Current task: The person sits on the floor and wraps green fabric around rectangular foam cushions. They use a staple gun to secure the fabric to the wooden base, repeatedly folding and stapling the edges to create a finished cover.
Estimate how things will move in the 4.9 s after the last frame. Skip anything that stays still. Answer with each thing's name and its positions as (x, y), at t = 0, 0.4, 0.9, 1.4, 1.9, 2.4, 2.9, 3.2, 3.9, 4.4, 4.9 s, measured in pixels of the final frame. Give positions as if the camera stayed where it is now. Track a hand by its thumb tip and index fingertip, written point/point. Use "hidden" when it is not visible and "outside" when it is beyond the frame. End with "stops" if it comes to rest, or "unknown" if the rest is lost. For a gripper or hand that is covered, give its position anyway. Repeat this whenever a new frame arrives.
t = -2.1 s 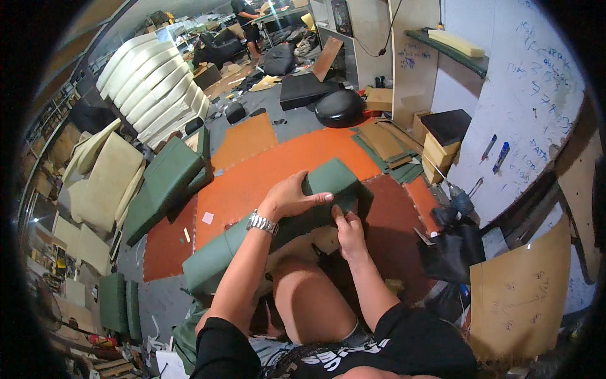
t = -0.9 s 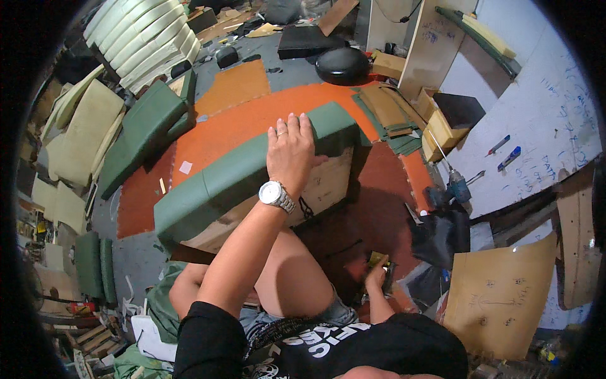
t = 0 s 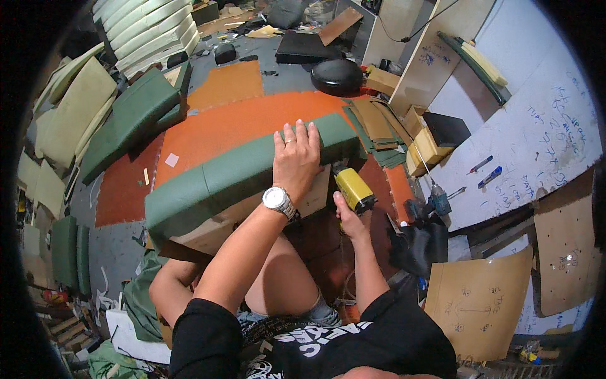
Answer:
green upholstered cushion with wooden base: (254, 188) (250, 183) (253, 184) (250, 191) (246, 188) (242, 177) (239, 178) (242, 180) (241, 184) (236, 187) (247, 179)
yellow pneumatic staple gun: (353, 190) (338, 196) (345, 234) (346, 261) (346, 261) (346, 261) (342, 247) (244, 216) (193, 241) (187, 242) (362, 273)
left hand: (311, 151)/(308, 124) (309, 145)/(312, 122) (168, 161)/(169, 163) (186, 178)/(186, 178) (205, 220)/(184, 181) (197, 206)/(177, 161) (200, 195)/(180, 155) (198, 196)/(179, 157) (186, 193)/(182, 164) (162, 180)/(181, 170) (235, 199)/(208, 151)
right hand: (332, 196)/(335, 194) (321, 202)/(323, 198) (337, 240)/(349, 231) (210, 218)/(204, 219) (208, 235)/(203, 239) (315, 236)/(322, 230) (335, 257)/(344, 252) (262, 223)/(267, 213) (216, 238)/(220, 219) (215, 236)/(209, 221) (353, 280)/(370, 270)

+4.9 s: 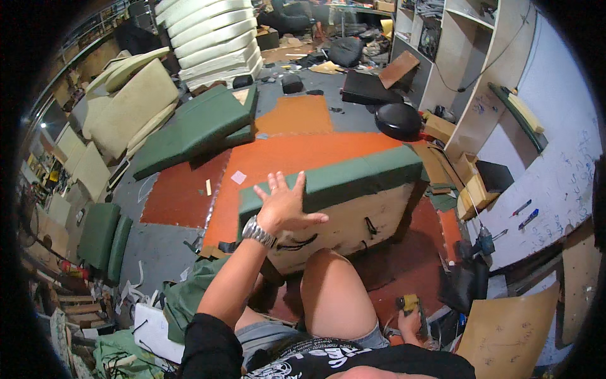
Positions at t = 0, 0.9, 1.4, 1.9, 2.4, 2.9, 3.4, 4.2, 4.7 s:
green upholstered cushion with wooden base: (336, 207) (314, 208) (353, 200) (344, 207) (353, 225) (348, 228) (347, 227) (347, 203) (343, 196)
yellow pneumatic staple gun: (410, 306) hidden hidden hidden hidden (410, 344) hidden hidden hidden
left hand: (325, 223)/(299, 175) (289, 227)/(269, 166) (266, 214)/(244, 182) (233, 224)/(225, 203) (315, 248)/(317, 211) (312, 240)/(314, 225) (296, 233)/(305, 216) (323, 190)/(320, 149) (312, 175)/(311, 140)
right hand: (400, 312)/(417, 304) (398, 215)/(378, 203) (445, 182)/(428, 179) (433, 187)/(432, 187) (435, 215)/(440, 210) (312, 260)/(315, 257) (324, 258)/(324, 259) (374, 225)/(371, 227) (354, 230)/(356, 224)

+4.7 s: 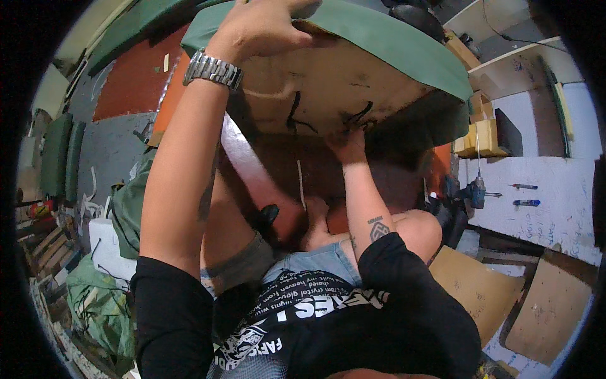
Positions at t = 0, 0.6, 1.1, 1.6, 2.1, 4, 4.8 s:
green upholstered cushion with wooden base: (333, 78) (334, 77) (333, 75) (334, 74) (333, 73) (338, 88) (312, 151)
left hand: (297, 38)/outside (303, 29)/outside (304, 32)/outside (304, 33)/outside (304, 32)/outside (299, 71)/(312, 11) (241, 336)/(213, 291)
right hand: (337, 122)/(341, 115) (354, 118)/(348, 117) (366, 127)/(354, 127) (332, 140)/(343, 138) (335, 131)/(330, 129) (265, 208)/(260, 205) (280, 293)/(275, 279)

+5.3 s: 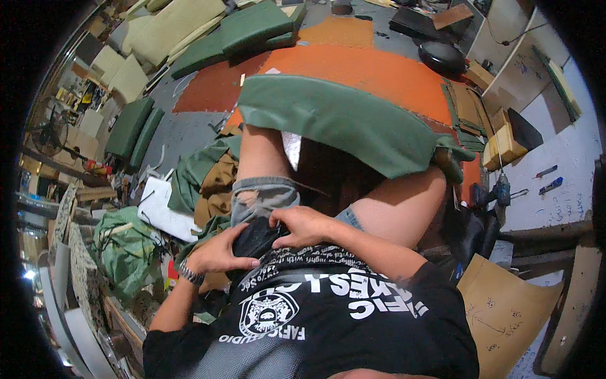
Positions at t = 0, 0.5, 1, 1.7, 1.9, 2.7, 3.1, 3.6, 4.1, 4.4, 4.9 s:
green upholstered cushion with wooden base: (343, 128) (343, 128) (352, 90) (353, 81) (353, 83) (360, 85) (368, 87) (373, 87) (369, 83) (364, 79) (359, 76)
small speckled foam pad: (66, 207) (66, 207) (66, 207) (66, 207) (66, 207) (66, 207) (66, 207) (66, 207) (57, 213) (57, 169) (236, 176)
left hand: (257, 267)/(245, 226) (254, 234)/(248, 203) (281, 113)/(284, 67) (251, 232)/(251, 247) (267, 245)/(271, 256) (258, 219)/(259, 228) (278, 200)/(276, 194) (101, 192)/(100, 191) (60, 245)/(62, 268) (61, 186)/(49, 207) (246, 207)/(236, 203)
right hand: (275, 247)/(274, 224) (306, 211)/(305, 183) (358, 117)/(368, 86) (392, 79)/(399, 55) (394, 77)/(401, 54) (406, 63)/(412, 41) (413, 66)/(418, 46) (426, 66)/(430, 49) (425, 77)/(428, 59) (414, 72)/(418, 56) (407, 62)/(411, 46)

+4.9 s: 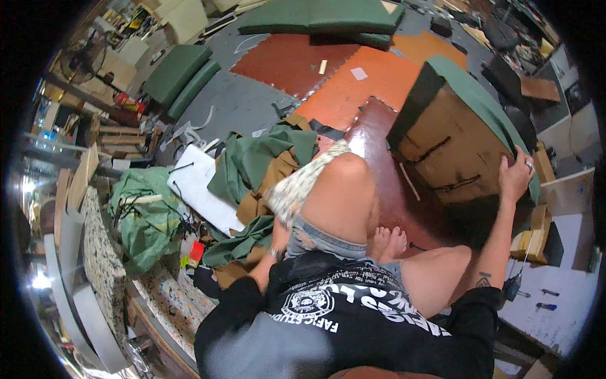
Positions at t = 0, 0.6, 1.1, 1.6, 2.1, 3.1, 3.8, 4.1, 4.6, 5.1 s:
green upholstered cushion with wooden base: (459, 142) (466, 150) (464, 160) (464, 160) (464, 160) (464, 160) (464, 160) (464, 160) (468, 148) (477, 146)
small speckled foam pad: (298, 187) (345, 198) (349, 200) stops
left hand: (295, 215)/(284, 205) (266, 241)/(267, 250) (281, 245)/(278, 239) (295, 240)/(290, 228) (350, 238)/(354, 218) (412, 295)/(427, 280) (402, 286)/(400, 282) (435, 237)/(439, 235) (399, 77)/(393, 68) (415, 90)/(401, 72)
right hand: (507, 157)/(518, 146) (482, 186)/(496, 180) (399, 208)/(403, 198) (340, 215)/(336, 222) (391, 241)/(390, 228) (427, 353)/(428, 346) (403, 326)/(420, 300) (451, 306)/(474, 298) (493, 207)/(525, 200) (505, 184)/(530, 188)

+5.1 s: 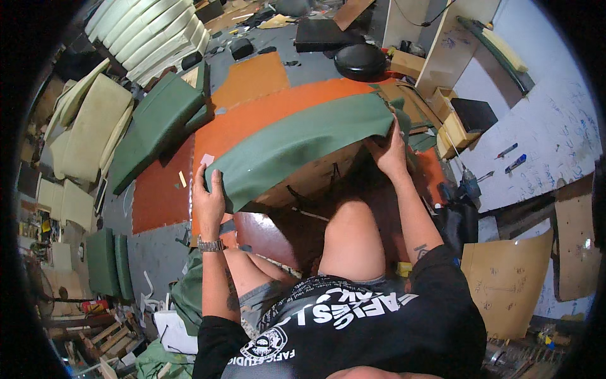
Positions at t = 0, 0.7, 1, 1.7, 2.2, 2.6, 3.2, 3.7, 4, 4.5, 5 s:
green upholstered cushion with wooden base: (303, 150) (324, 204) (324, 204) (324, 204) (324, 204) (335, 199) (323, 169) (318, 181) (317, 179) (317, 188) (321, 186)
left hand: (219, 170)/(204, 163) (277, 364)/(278, 361) (277, 368)/(276, 361) (282, 355)/(279, 348) (273, 341)/(270, 332) (290, 267)/(266, 230) (250, 223)/(254, 193) (290, 217)/(289, 211) (305, 203)/(285, 192) (294, 215)/(294, 214) (297, 222)/(297, 225)
right hand: (365, 139)/(393, 113) (411, 307)/(403, 290) (415, 318)/(402, 285) (405, 303)/(405, 288) (398, 312)/(398, 284) (437, 174)/(452, 162) (399, 153)/(414, 139) (346, 195)/(335, 184) (329, 194)/(330, 176) (339, 206)/(341, 208) (358, 215)/(354, 215)

